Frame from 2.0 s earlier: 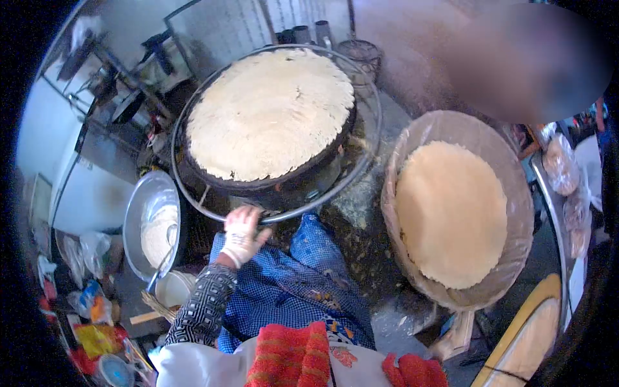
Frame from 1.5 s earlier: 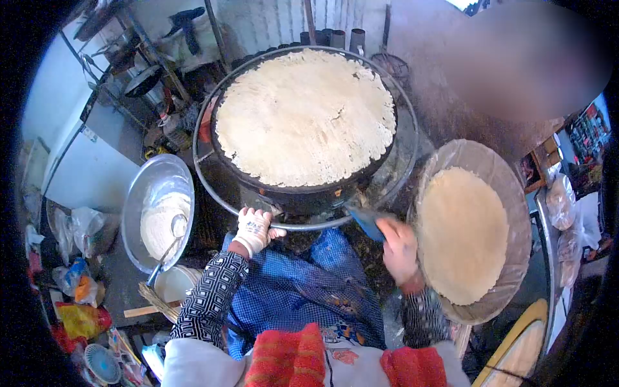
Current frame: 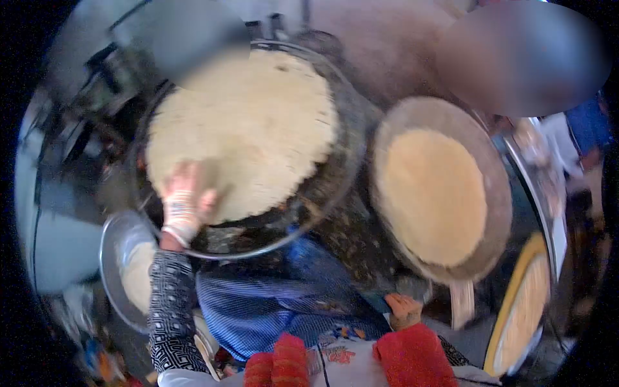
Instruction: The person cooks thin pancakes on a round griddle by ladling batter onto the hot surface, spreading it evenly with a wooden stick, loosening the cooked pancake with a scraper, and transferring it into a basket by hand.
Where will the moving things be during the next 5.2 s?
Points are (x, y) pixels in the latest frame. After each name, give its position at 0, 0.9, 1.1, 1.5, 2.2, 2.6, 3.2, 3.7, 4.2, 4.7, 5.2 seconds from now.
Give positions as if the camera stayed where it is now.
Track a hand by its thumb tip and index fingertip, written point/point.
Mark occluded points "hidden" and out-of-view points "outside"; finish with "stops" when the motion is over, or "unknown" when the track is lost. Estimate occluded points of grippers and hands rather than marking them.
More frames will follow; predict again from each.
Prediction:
large thin cooked pancake: (242, 134) (238, 123) (245, 128) (252, 145) (500, 140) (441, 195) (428, 204) stops
round black rotating griddle with metal ring: (248, 145) (248, 145) (248, 145) (248, 145) (235, 132) (238, 130) (234, 135) (234, 135) (234, 135) (234, 135) (228, 135)
left hand: (216, 197)/(200, 166) (224, 197)/(204, 183) (244, 208)/(221, 192) (247, 245)/(228, 225) (235, 262)/(218, 250) (232, 261)/(216, 248) (356, 307)/(350, 274) unknown
right hand: (390, 305)/(389, 298) (399, 284)/(398, 280) (357, 224)/(347, 220) (341, 163)/(340, 158) (512, 98)/(509, 90) (402, 230)/(403, 229) (446, 308)/(424, 306) (370, 319)/(357, 301) (311, 296)/(311, 285) outside (243, 245)/(256, 239)

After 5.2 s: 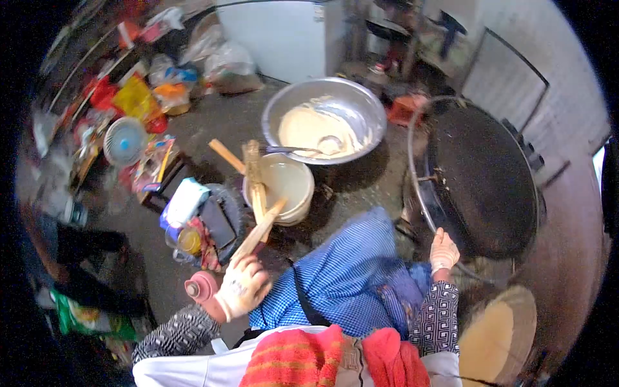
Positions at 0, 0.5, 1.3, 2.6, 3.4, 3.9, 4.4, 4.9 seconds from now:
long curved wooden spreading stick: hidden hidden hidden (266, 227) (295, 215) (321, 206) (407, 179) (427, 177)
flat pale wooden stick: (258, 232) (261, 230) (261, 230) (265, 222) (276, 226) (277, 225) (272, 237) (272, 237)
left hand: (270, 288)/(269, 277) (266, 337)/(269, 330) (260, 348)/(265, 344) (250, 241)/(245, 229) (286, 258)/(280, 245) (292, 261)/(284, 246) (344, 218)/(340, 209) (425, 228)/(423, 214)
right hand: (441, 231)/(442, 238) (435, 339)/(441, 341) (345, 369)/(346, 372) (262, 229)/(255, 230) (359, 226)/(352, 230) (350, 237)/(338, 234) (400, 273)/(394, 272) (469, 312)/(455, 309)

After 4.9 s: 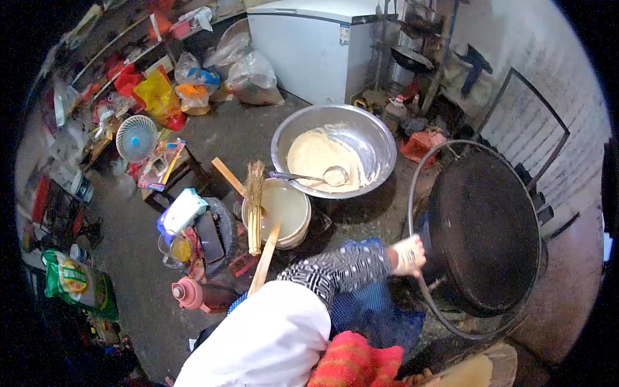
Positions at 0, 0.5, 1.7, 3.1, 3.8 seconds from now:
long curved wooden spreading stick: (418, 231) (438, 230) (418, 202) (496, 296) (504, 283)
metal ladle with blue handle: (309, 178) (312, 178) (329, 155) (315, 173) (476, 258)
left hand: (412, 277)/(412, 263) (312, 177)/(306, 176) (315, 167)/(322, 155) (301, 183)/(301, 185) (424, 254)/(450, 254)
right hand: (440, 366)/(428, 359) (384, 287)/(382, 288) (367, 265)/(366, 266) (438, 319)/(435, 319) (452, 309)/(451, 314)

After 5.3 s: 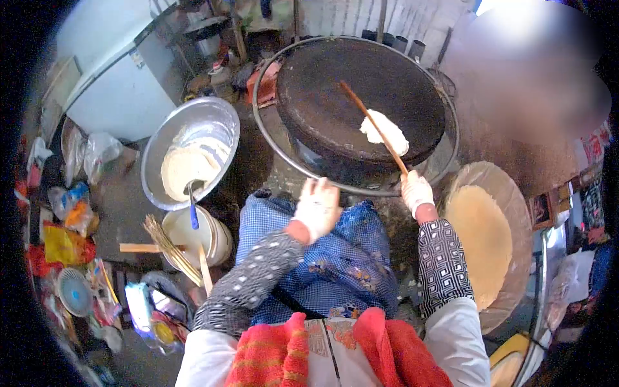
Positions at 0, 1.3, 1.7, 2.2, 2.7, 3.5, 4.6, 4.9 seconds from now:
long curved wooden spreading stick: (375, 128) (364, 137) (400, 124) (394, 127) (424, 148) (423, 153) (392, 159) (415, 166)
round black rotating griddle with metal ring: (360, 102) (361, 99) (364, 100) (367, 100) (368, 105) (371, 109) (379, 115) (377, 114)
left hand: (335, 208)/(331, 190) (345, 204)/(339, 182) (343, 200)/(333, 178) (334, 191)/(322, 171) (325, 196)/(313, 173) (324, 204)/(321, 180) (353, 220)/(353, 195) (354, 219)/(354, 197)
right hand: (398, 178)/(405, 182) (405, 180)/(412, 182) (422, 172)/(428, 176) (423, 172)/(430, 174) (428, 190)/(430, 192) (432, 193)/(434, 197) (424, 202)/(425, 203) (432, 196)/(433, 196)

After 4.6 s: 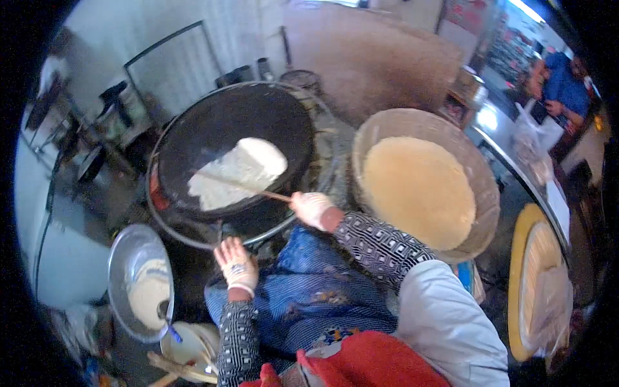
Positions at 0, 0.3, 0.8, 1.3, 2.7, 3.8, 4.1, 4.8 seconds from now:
long curved wooden spreading stick: (244, 187) (264, 177) (264, 153) (271, 162) (268, 166) (292, 158) (289, 157) (288, 170)
round black rotating griddle with metal ring: (237, 150) (238, 150) (241, 145) (227, 155) (230, 170) (238, 160) (240, 158) (263, 149)
left hand: (252, 259)/(235, 239) (246, 259)/(233, 242) (231, 256)/(217, 239) (247, 256)/(232, 239) (244, 253)/(231, 242) (240, 253)/(226, 243) (267, 252)/(255, 239) (245, 257)/(231, 244)
right hand: (300, 199)/(304, 199) (301, 190)/(304, 188) (304, 185)/(306, 184) (307, 189)/(315, 187) (317, 187)/(324, 184) (324, 183)/(331, 181) stops

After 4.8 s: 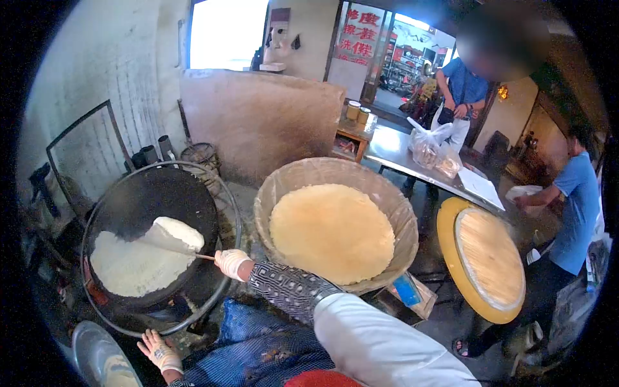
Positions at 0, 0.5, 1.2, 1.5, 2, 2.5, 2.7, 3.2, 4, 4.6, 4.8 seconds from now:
long curved wooden spreading stick: (179, 251) (169, 240) (180, 254) (184, 239) (183, 239) (199, 236) (198, 239) (195, 233) (206, 233) (212, 247) (213, 261)
round black rotating griddle with metal ring: (153, 234) (143, 242) (141, 243) (143, 250) (149, 259) (157, 273) (157, 268) (159, 254) (159, 261) (179, 250) (179, 251)
left hand: (168, 343)/(153, 333) (171, 339)/(153, 328) (195, 336)/(176, 326) (183, 339)/(172, 329) (176, 340)/(166, 332) (212, 328)/(199, 320) (207, 333)/(195, 323) (196, 335)/(184, 327) (224, 327)/(204, 319) (214, 346)/(195, 337) (209, 348)/(191, 340)
right hand: (217, 257)/(222, 255) (216, 261)/(220, 256) (220, 265)/(227, 262) (226, 255)/(233, 251) (232, 250)/(239, 248) (239, 250)/(247, 250) (240, 255)/(247, 251) (241, 250)/(246, 245) (249, 249)/(254, 244) (252, 262)/(254, 261) (245, 268)/(247, 266)

